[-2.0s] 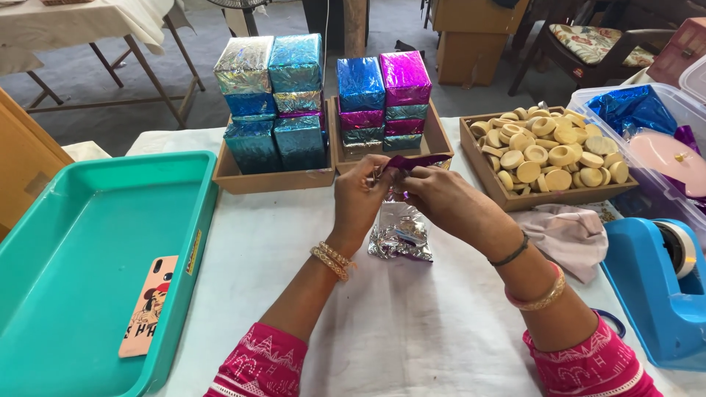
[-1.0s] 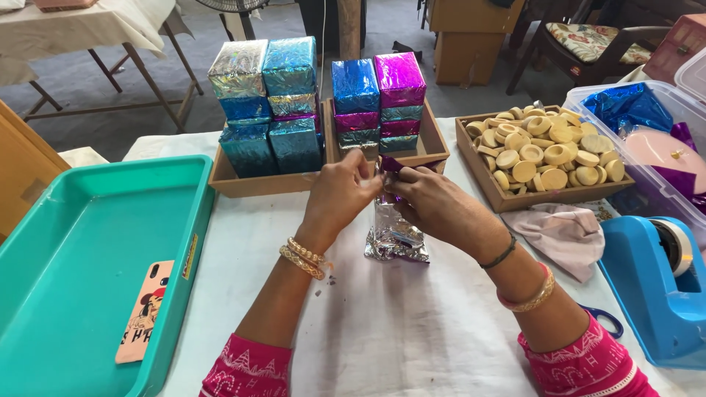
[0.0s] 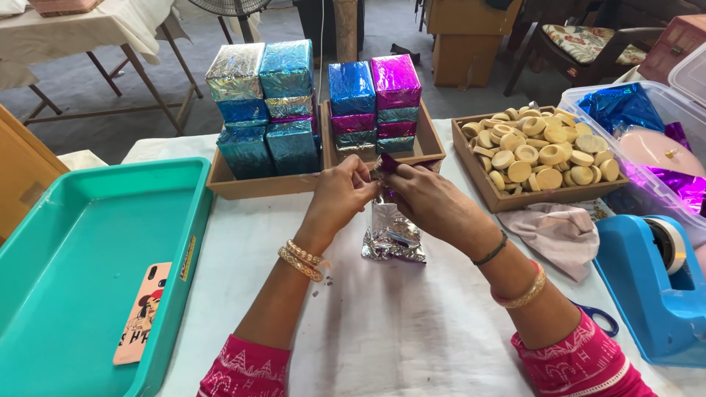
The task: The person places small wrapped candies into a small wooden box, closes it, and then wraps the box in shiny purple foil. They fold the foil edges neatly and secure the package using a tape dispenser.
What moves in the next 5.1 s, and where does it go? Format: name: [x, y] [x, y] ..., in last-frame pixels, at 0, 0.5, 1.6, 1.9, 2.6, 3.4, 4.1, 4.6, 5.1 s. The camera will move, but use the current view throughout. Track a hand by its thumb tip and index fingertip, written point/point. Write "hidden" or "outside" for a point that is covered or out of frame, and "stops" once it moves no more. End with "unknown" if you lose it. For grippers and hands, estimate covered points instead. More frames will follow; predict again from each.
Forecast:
left hand: [377, 184]/[367, 181] [386, 185]/[381, 183] [386, 196]/[395, 191] [385, 195]/[398, 191] [386, 197]/[398, 188] [386, 196]/[401, 183] [386, 190]/[394, 163] [383, 167]/[387, 144] [395, 160]/[401, 153]
right hand: [391, 202]/[382, 184] [391, 191]/[397, 177] [413, 162]/[412, 144] [424, 171]/[445, 134] [415, 177]/[423, 140] [403, 187]/[410, 161] [406, 185]/[400, 163] [402, 190]/[398, 174] [402, 191]/[393, 163]

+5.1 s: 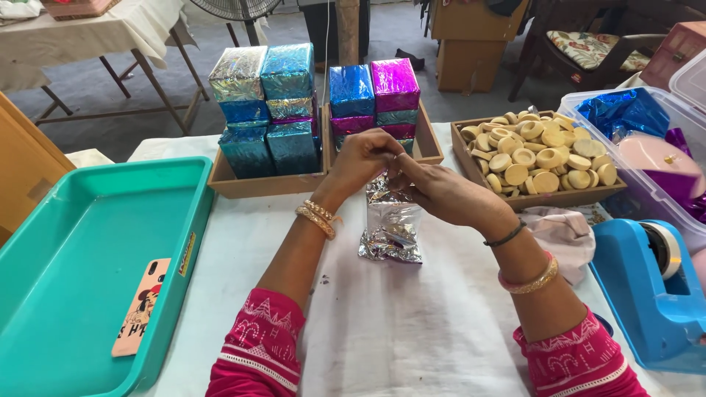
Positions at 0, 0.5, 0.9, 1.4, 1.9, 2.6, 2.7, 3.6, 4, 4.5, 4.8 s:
left hand: [395, 161]/[401, 153] [395, 163]/[395, 164] [376, 166]/[378, 153] [380, 181]/[368, 164] [385, 189]/[381, 187] [383, 196]/[394, 191] [379, 196]/[400, 182] [386, 200]/[392, 196] [389, 202]/[393, 196] [381, 176]/[381, 157] [387, 173]/[387, 166]
right hand: [400, 191]/[391, 163] [398, 192]/[396, 175] [397, 193]/[397, 180] [396, 200]/[401, 178] [396, 190]/[402, 174] [398, 184]/[403, 167] [398, 187]/[401, 165] [395, 174]/[408, 153] [395, 176]/[402, 158] [396, 178]/[401, 166] [395, 175]/[406, 161]

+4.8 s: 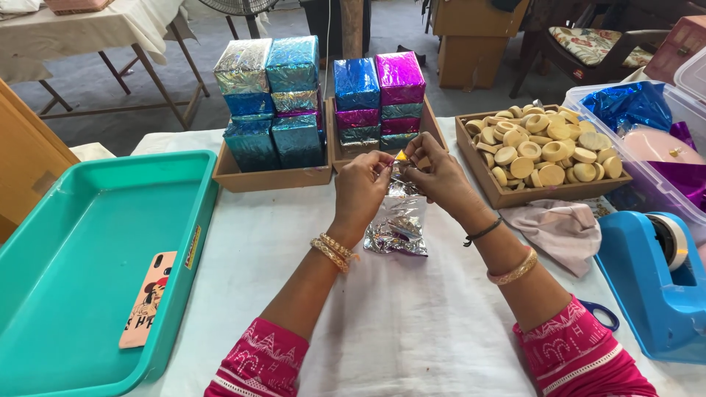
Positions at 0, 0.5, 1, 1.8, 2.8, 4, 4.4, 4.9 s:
left hand: [391, 168]/[391, 161] [401, 173]/[390, 157] [394, 167]/[392, 160] [390, 169]/[389, 164] [386, 182]/[389, 183] [396, 208]/[404, 185] stops
right hand: [399, 169]/[410, 156] [399, 177]/[410, 156] [404, 163]/[406, 158] [401, 174]/[408, 159] [414, 193]/[410, 186] [443, 164]/[451, 132] [641, 243]/[663, 220] [693, 283]/[693, 286]

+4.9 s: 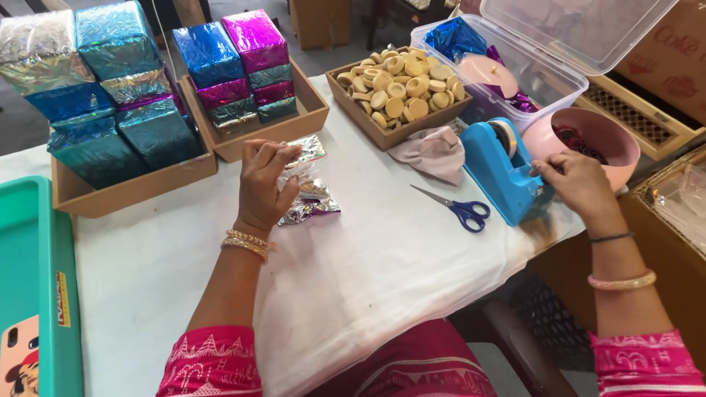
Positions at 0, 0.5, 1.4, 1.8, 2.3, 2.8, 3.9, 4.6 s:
small box wrapped in silver and purple foil: [307, 180] [308, 180] [305, 184] [307, 185] [308, 189] [307, 187] [306, 176] [303, 123]
strip of clear tape: [527, 162] [539, 160] [559, 209] [426, 162] [298, 152] hidden hidden hidden
left hand: [295, 177]/[298, 149] [293, 177]/[297, 148] [293, 180]/[294, 153] [295, 184]/[294, 159] [301, 183]/[295, 162] [299, 180]/[291, 151] [313, 168]/[291, 127] [268, 149]/[255, 142]
right hand: [536, 167]/[537, 170] [550, 160]/[549, 153] [552, 215]/[553, 220] [414, 176]/[419, 173] [300, 147]/[312, 144] [302, 153]/[304, 131] [324, 125]/[320, 133] [305, 145]/[305, 130]

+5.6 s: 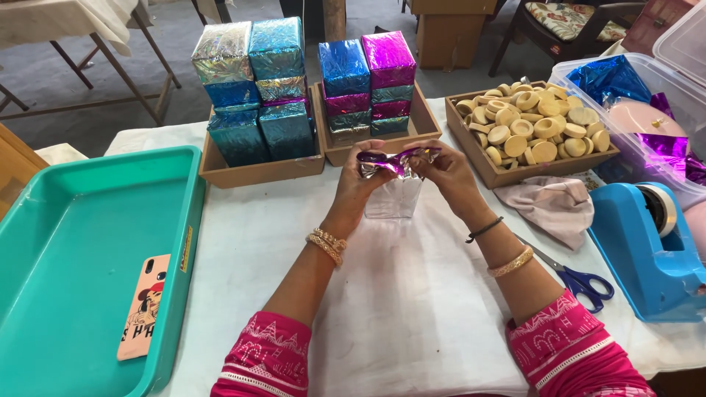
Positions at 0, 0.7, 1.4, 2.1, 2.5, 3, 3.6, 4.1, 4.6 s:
left hand: [395, 171]/[383, 143] [393, 163]/[384, 148] [388, 158]/[382, 154] [385, 153]/[384, 154] [358, 158]/[355, 155] [374, 152]/[362, 152] [357, 150]/[347, 148] [378, 161]/[372, 154] [384, 170]/[387, 156]
right hand: [413, 164]/[408, 152] [416, 150]/[423, 134] [415, 153]/[436, 138] [410, 158]/[407, 152] [404, 162]/[398, 146] [400, 164]/[396, 148] [398, 165]/[393, 147] [399, 162]/[393, 146] [397, 161]/[397, 134]

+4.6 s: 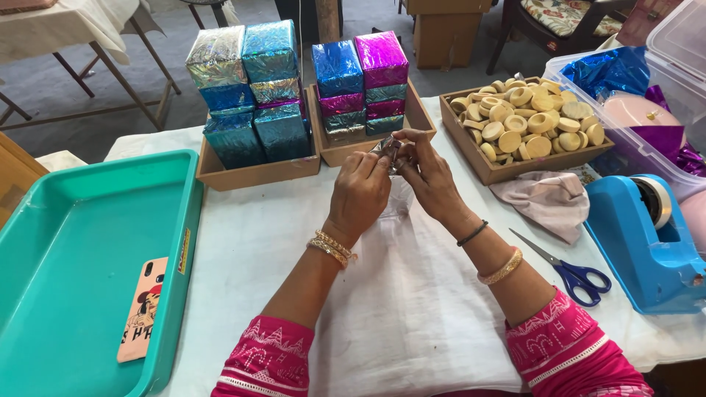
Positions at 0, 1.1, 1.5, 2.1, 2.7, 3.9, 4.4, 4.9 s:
left hand: [385, 170]/[387, 155] [396, 188]/[397, 163] [383, 177]/[382, 153] [380, 164]/[381, 155] [391, 179]/[391, 153] [397, 189]/[394, 155] stops
right hand: [398, 161]/[398, 134] [420, 148]/[425, 119] [405, 158]/[409, 142] [403, 161]/[394, 144] [402, 160]/[411, 133] [384, 150]/[378, 134] [396, 144]/[380, 127] [396, 128]/[389, 111]

